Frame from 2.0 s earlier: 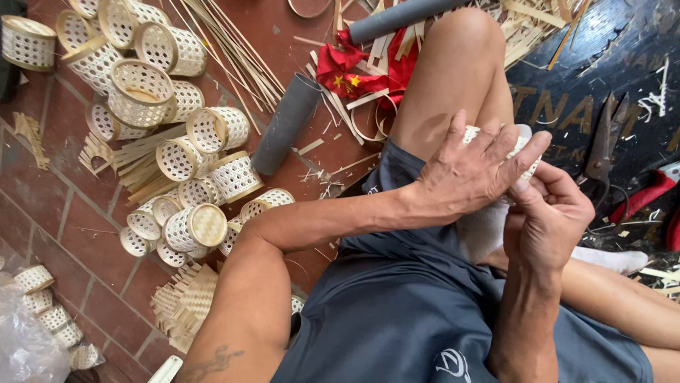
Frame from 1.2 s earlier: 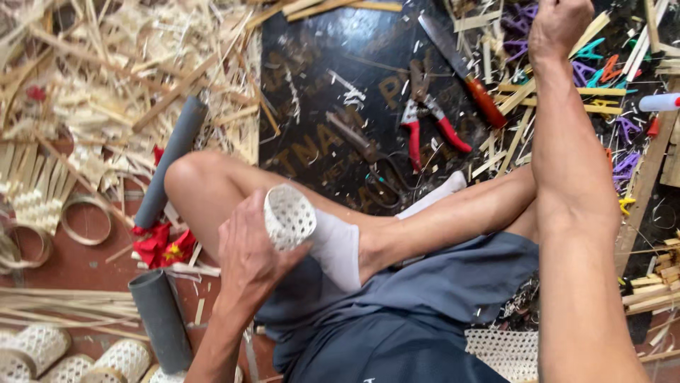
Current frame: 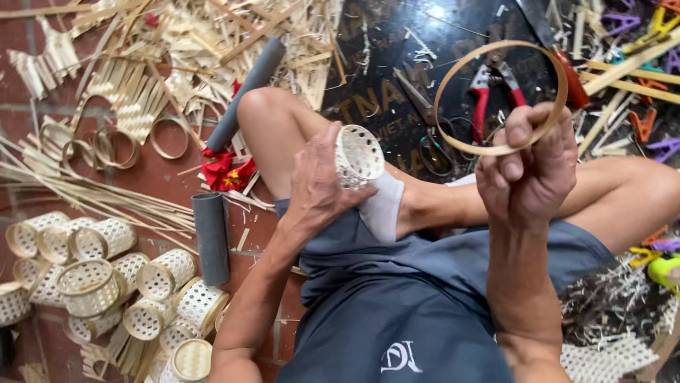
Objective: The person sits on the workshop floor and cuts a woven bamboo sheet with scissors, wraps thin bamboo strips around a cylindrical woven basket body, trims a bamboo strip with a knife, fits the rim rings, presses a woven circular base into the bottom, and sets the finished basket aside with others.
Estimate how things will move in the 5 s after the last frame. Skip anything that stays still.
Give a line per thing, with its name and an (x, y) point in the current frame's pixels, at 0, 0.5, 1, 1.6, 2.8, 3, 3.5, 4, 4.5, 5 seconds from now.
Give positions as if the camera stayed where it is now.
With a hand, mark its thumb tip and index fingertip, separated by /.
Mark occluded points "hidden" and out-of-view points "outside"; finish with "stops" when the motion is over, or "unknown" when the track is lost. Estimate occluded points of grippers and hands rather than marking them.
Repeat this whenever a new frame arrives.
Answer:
woven bamboo cylinder basket body: (356, 157) (357, 153) (356, 158) (358, 153) (170, 222) (143, 237) (138, 211) (299, 92) (429, 113) (417, 138)
brown bamboo rim ring: (501, 98) (419, 133) (365, 154) (355, 156) (144, 238) (122, 260) (117, 229) (262, 98) (397, 108) (383, 129)
pale green bamboo rim ring: hidden hidden hidden hidden hidden hidden (141, 111) (441, 80) (524, 130) (460, 143)
left hand: (371, 191)/(336, 123) (375, 188)/(336, 120) (372, 190)/(337, 127) (377, 189)/(338, 113) (164, 256)/(165, 250) (139, 271)/(141, 266) (133, 248)/(133, 239) (267, 129)/(272, 113) (391, 136)/(396, 137) (368, 144)/(382, 138)
right hand: (566, 133)/(537, 128) (447, 171)/(445, 165) (375, 189)/(377, 171) (374, 185)/(372, 172) (247, 138)/(241, 135) (204, 145)/(204, 142) (165, 115)/(168, 117) (491, 106)/(466, 111) (578, 159)/(555, 146) (461, 191)/(467, 180)

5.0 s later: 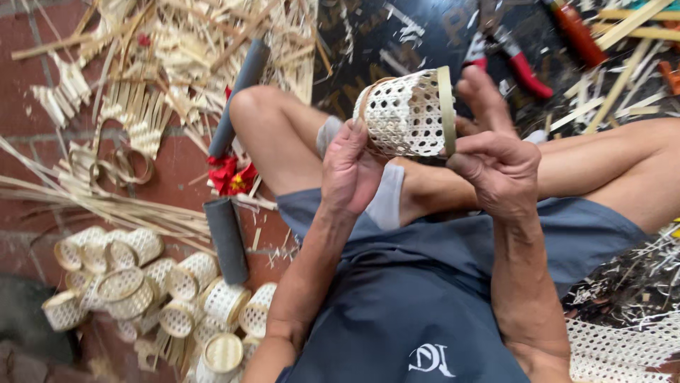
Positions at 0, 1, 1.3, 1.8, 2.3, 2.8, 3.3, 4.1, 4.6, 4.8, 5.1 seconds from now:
woven bamboo cylinder basket body: (405, 114) (386, 136) (388, 137) (383, 140) (348, 128) (350, 85) (397, 58) (394, 80) (419, 63) (399, 120) (407, 168)
brown bamboo rim ring: (368, 109) hidden hidden hidden hidden (360, 121) (390, 85) (395, 50) (398, 27) (403, 89) (412, 139)
pale green bamboo rim ring: (446, 112) (392, 135) (391, 135) (386, 137) (342, 137) (346, 70) (397, 60) (394, 81) (428, 72) (403, 146) (406, 194)
black-handled scissors: (418, 81) (418, 81) (418, 81) (418, 81) (418, 81) (456, 46) (452, 52) (437, 72) stops
red-handled pruning shears: (497, 45) (497, 45) (497, 45) (497, 45) (497, 45) (512, 25) (469, 34) stops
left hand: (354, 127)/(368, 118) (377, 174)/(380, 108) (384, 173)/(380, 101) (382, 179)/(374, 111) (364, 173)/(307, 91) (346, 108)/(332, 43) (386, 109)/(371, 26) (380, 85)/(372, 42) (426, 111)/(358, 36) (408, 165)/(379, 77) (395, 203)/(394, 129)
right hand: (451, 163)/(456, 151) (394, 169)/(413, 98) (394, 175)/(407, 99) (393, 174)/(410, 93) (414, 116)/(427, 66) (459, 88)/(453, 56) (412, 94)/(411, 74) (415, 66)/(405, 44) (432, 87)/(444, 68) (431, 171)/(480, 90) (423, 212)/(440, 114)

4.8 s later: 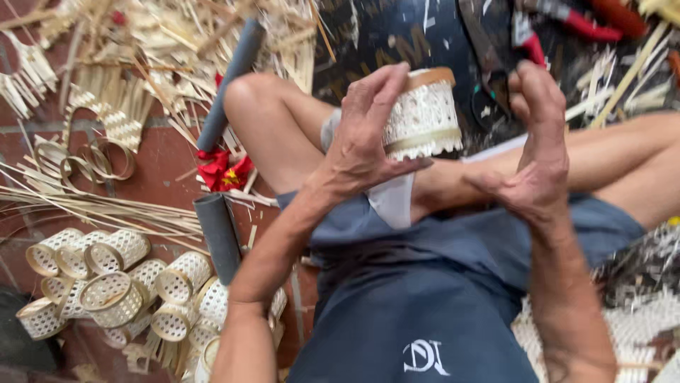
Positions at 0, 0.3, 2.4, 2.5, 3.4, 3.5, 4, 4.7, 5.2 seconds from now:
woven bamboo cylinder basket body: (420, 113) (432, 166) hidden hidden (415, 79) (417, 80) (411, 84) (445, 59) (421, 63)
brown bamboo rim ring: (425, 79) (435, 134) hidden hidden hidden hidden hidden (442, 38) (417, 41)
pale green bamboo rim ring: (423, 140) (431, 194) hidden hidden (414, 88) (417, 88) (411, 85) (438, 98) (421, 78)
left hand: (425, 160)/(402, 65) (412, 201)/(420, 124) unknown
right hand: (455, 169)/(515, 83) (443, 210)/(469, 107) unknown

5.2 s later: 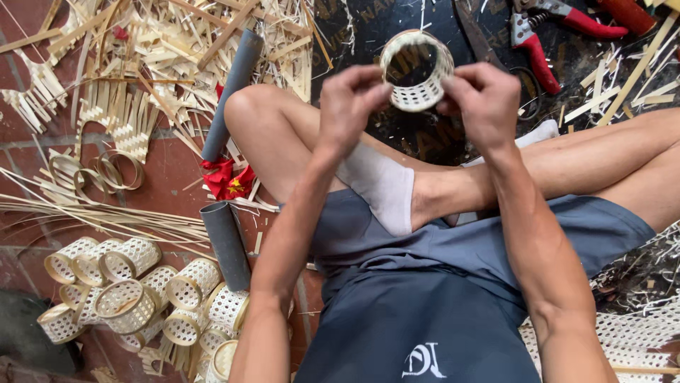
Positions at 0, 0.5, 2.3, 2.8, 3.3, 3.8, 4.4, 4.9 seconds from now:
woven bamboo cylinder basket body: (415, 70) (413, 48) (400, 37) stops
pale green bamboo rim ring: (416, 85) (409, 57) (399, 42) stops
knife with red-brown handle: (625, 14) (625, 14) outside (291, 34) (289, 57) (311, 65) (332, 74) (305, 92)
thin bamboo strip: hidden hidden hidden outside (356, 27) (352, 28) (354, 41) (372, 61)
left hand: (386, 85)/(383, 67) (388, 67)/(385, 42) outside outside (358, 35)/(351, 13) (360, 41)/(346, 13) (359, 49)/(346, 27) (356, 50)/(350, 31)
right hand: (449, 77)/(449, 76) (435, 66)/(439, 59) outside (425, 44)/outside (390, 67)/(368, 23) (390, 75)/(370, 33) (398, 88)/(380, 46) (365, 77)/(345, 12)

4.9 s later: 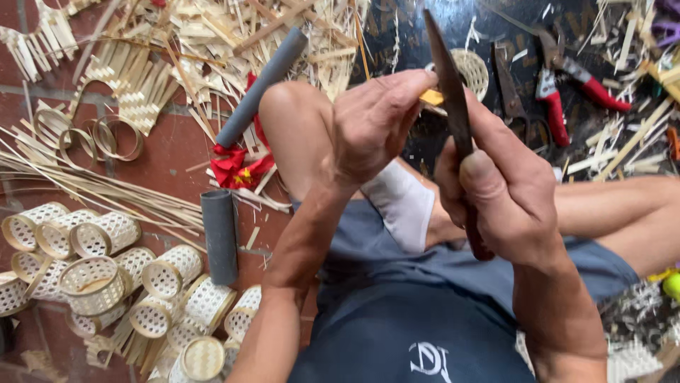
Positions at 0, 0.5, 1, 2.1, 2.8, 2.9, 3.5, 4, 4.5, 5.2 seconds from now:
knife with red-brown handle: (460, 133) (497, 102) (503, 201) (585, 121) stops
long gray pipe: (261, 88) (261, 88) (261, 88) (261, 88) (258, 81) (224, 63) (487, 118) (524, 169) (597, 166) (548, 295)
thin bamboo strip: (430, 97) (454, 40) (429, 39) (514, 8) (533, 92) (529, 98) (569, 215) (514, 224) (499, 238) (476, 261)
left hand: (415, 83)/(420, 66) (397, 82)/(397, 68) (407, 86)/(409, 72) (429, 36)/(425, 44) (254, 102)/(240, 85) (240, 95)/(221, 73) (439, 143)/(463, 139) (448, 200)/(479, 207) (456, 207)/(467, 187) (467, 254)/(483, 240)
right hand: (442, 114)/(430, 52) (483, 110)/(498, 35) (459, 98)/(473, 42) outside (597, 111)/(586, 117) (600, 120)/(588, 130) outside/(650, 265) (645, 213)/(628, 220) (450, 241)/(474, 224) (504, 233)/(502, 229)

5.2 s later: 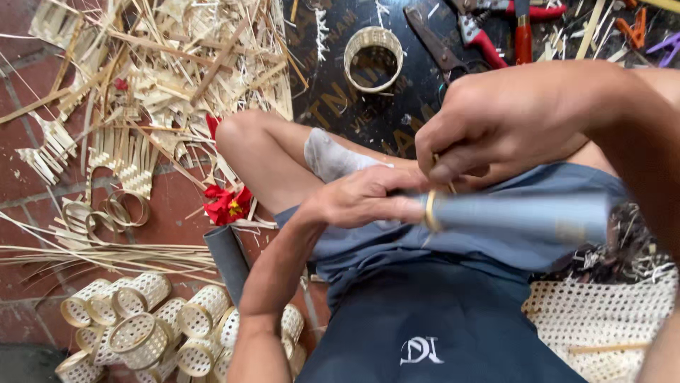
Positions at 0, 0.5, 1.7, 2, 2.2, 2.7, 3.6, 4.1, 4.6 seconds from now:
long gray pipe: (499, 215) (460, 79) (216, 133) stops
thin bamboo strip: (433, 207) (420, 119) (310, 123) (307, 128) (327, 146) (327, 191) (337, 143) (331, 142) (323, 145)
small dark pliers: hidden hidden hidden hidden hidden hidden (537, 184) (419, 171) (412, 194)
left hand: (422, 203)/(439, 185) (415, 142)/(400, 105) (192, 136)/(191, 135) (282, 157)/(291, 142) (293, 167)/(306, 153) (292, 183)/(300, 182) (371, 172)/(378, 166) (386, 165)/(386, 158) (373, 180)/(371, 186)
right hand: (447, 170)/(448, 169) (435, 133)/(456, 77) (302, 166)/(305, 154) (339, 175)/(335, 152) (581, 89)/(586, 82) (561, 263)/(584, 260) (509, 202)/(515, 201) (420, 185)/(422, 167) (411, 210)/(410, 213)

